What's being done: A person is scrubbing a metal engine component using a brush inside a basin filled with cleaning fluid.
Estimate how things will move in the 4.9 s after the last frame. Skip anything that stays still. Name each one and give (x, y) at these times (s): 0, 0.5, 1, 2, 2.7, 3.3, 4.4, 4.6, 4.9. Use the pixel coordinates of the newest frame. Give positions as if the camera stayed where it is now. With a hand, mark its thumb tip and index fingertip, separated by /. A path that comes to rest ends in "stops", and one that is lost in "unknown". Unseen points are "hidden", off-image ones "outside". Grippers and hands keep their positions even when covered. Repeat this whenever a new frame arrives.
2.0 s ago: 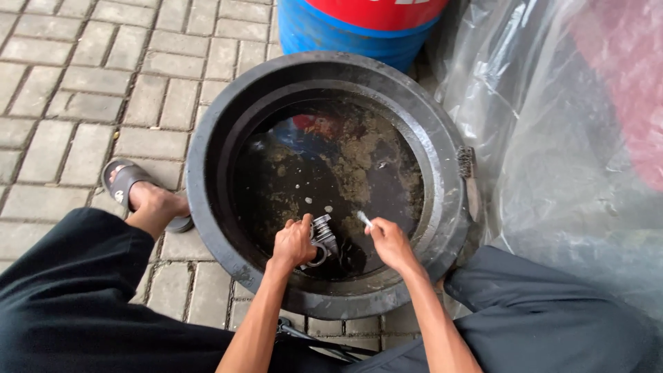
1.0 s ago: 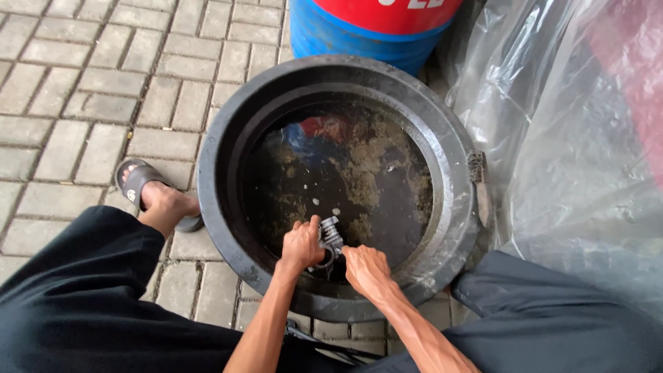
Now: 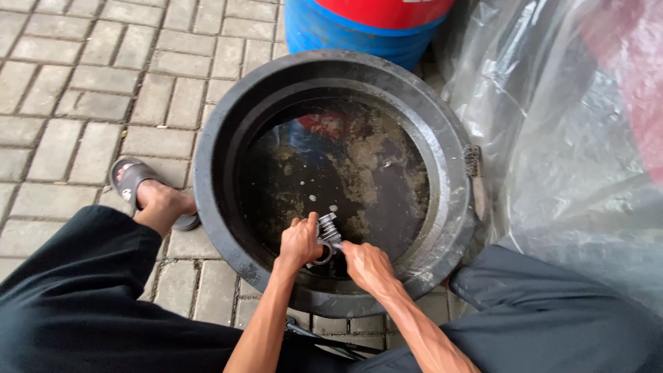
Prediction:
right hand: (349, 252)/(342, 254) (348, 244)/(340, 245) (345, 246)/(353, 257) (341, 242)/(355, 255) (345, 247)/(356, 260) (340, 246)/(352, 259) (336, 246)/(347, 262) (344, 249)/(353, 264) (348, 257)/(354, 273)

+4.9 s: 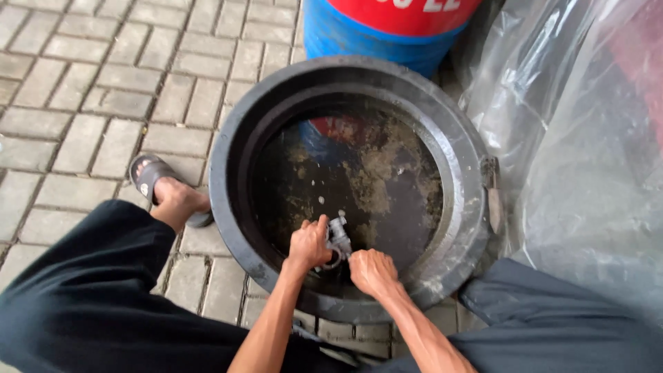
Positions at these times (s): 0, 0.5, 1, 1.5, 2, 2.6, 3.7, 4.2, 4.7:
white toothbrush: (350, 258) (358, 265) (394, 233) (373, 236) (382, 235) (393, 234) (382, 234) (370, 243) (377, 251)
left hand: (325, 248)/(324, 224) (324, 247)/(323, 224) (322, 249)/(323, 224) (322, 248)/(322, 225) (322, 248)/(322, 225) (321, 248)/(322, 224) (326, 246)/(320, 225) (324, 248)/(321, 225) (334, 259)/(325, 220)
right hand: (357, 263)/(363, 279) (365, 260)/(363, 269) (384, 224)/(373, 222) (377, 214)/(358, 215) (371, 229)/(358, 227) (383, 223)/(372, 220) (370, 229)/(358, 233) (357, 240)/(342, 244) (357, 241)/(355, 244)

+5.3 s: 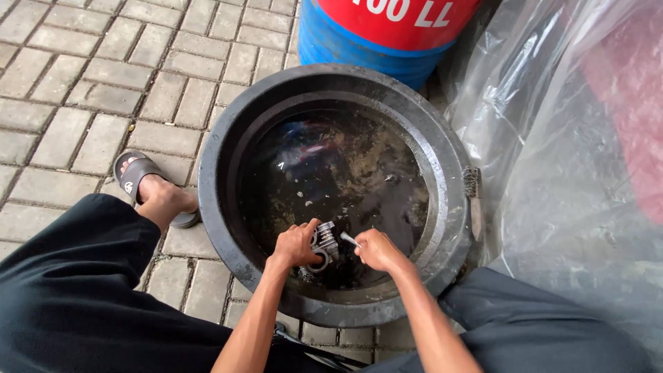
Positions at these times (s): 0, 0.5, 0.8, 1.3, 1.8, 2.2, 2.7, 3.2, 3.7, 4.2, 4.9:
white toothbrush: (356, 243) (345, 257) (343, 262) (346, 264) (338, 275) (343, 265) (365, 265) (360, 253) (379, 240) (424, 205) (428, 204)
right hand: (359, 248)/(355, 255) (352, 261)/(343, 259) (351, 269)/(342, 270) (354, 268)/(346, 264) (346, 279)/(335, 273) (351, 273)/(341, 273) (370, 264)/(368, 276) (372, 254)/(361, 260) (382, 243)/(382, 253) (432, 216)/(421, 217) (436, 220)/(429, 216)

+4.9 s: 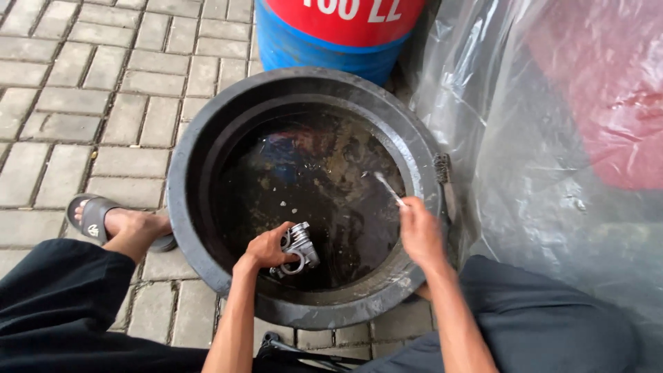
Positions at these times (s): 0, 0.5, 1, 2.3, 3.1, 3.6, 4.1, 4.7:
silver finned engine cylinder head: (296, 249) (297, 250) (298, 248) (298, 248) (299, 249) (301, 248) (298, 222) (314, 215)
white toothbrush: (395, 195) (426, 226) (420, 257) (440, 239) stops
wooden-handled wire brush: (446, 188) (446, 188) (446, 188) (450, 185) (384, 181) (367, 189) (360, 197) (371, 173)
left hand: (299, 259)/(294, 228) (299, 259)/(295, 228) (299, 258)/(293, 228) (299, 259)/(296, 226) (299, 258)/(294, 226) (305, 257)/(297, 224) (305, 228)/(279, 208) (296, 212)/(297, 206)
right hand: (407, 208)/(400, 205) (434, 237)/(432, 241) (427, 273)/(429, 280) (449, 206)/(465, 192) (392, 184)/(386, 189) (371, 196)/(377, 196) (368, 201)/(369, 201) (380, 187)/(372, 193)

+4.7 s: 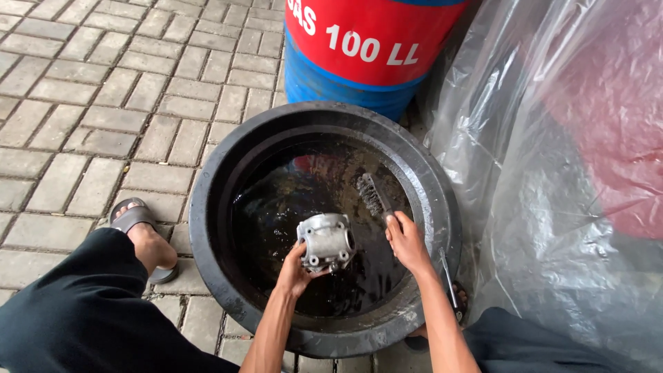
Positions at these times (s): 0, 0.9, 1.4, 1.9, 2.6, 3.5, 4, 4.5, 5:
silver finned engine cylinder head: (325, 241) (304, 244) (315, 249) (318, 248) (312, 255) (312, 251) (309, 255) stops
wooden-handled wire brush: (383, 206) (384, 202) (380, 205) (380, 206) (354, 243) (338, 249) (332, 266) (324, 260) (324, 266)
left hand: (309, 237)/(310, 231) (308, 239)/(318, 235) (311, 236)/(313, 219) (311, 250)/(304, 228) (314, 261)/(297, 242) (310, 251)/(301, 236) (307, 254)/(298, 235) (302, 253)/(298, 234) (298, 253)/(295, 233)
right hand: (391, 219)/(383, 225) (392, 215)/(383, 220) (388, 217)/(379, 221) (387, 217)/(379, 221) (360, 247)/(365, 250) (343, 259)/(337, 235) (334, 277)/(332, 250) (324, 278)/(324, 246) (325, 287)/(327, 252)

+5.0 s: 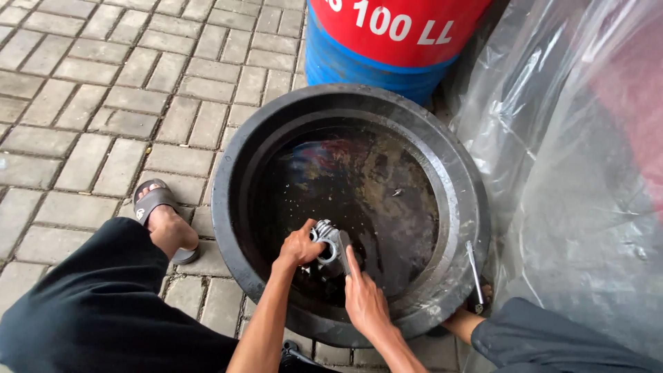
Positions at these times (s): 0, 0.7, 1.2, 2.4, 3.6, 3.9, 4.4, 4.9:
wooden-handled wire brush: (347, 260) (341, 250) (344, 254) (346, 248) (346, 234) (344, 245) (376, 265) (370, 266)
right hand: (347, 281)/(350, 246) (342, 267)/(343, 235) (345, 269)/(346, 238) (346, 259)/(350, 230) (346, 244)/(349, 217) (345, 256)/(347, 227) (378, 264)/(380, 251) (363, 265)/(363, 265)

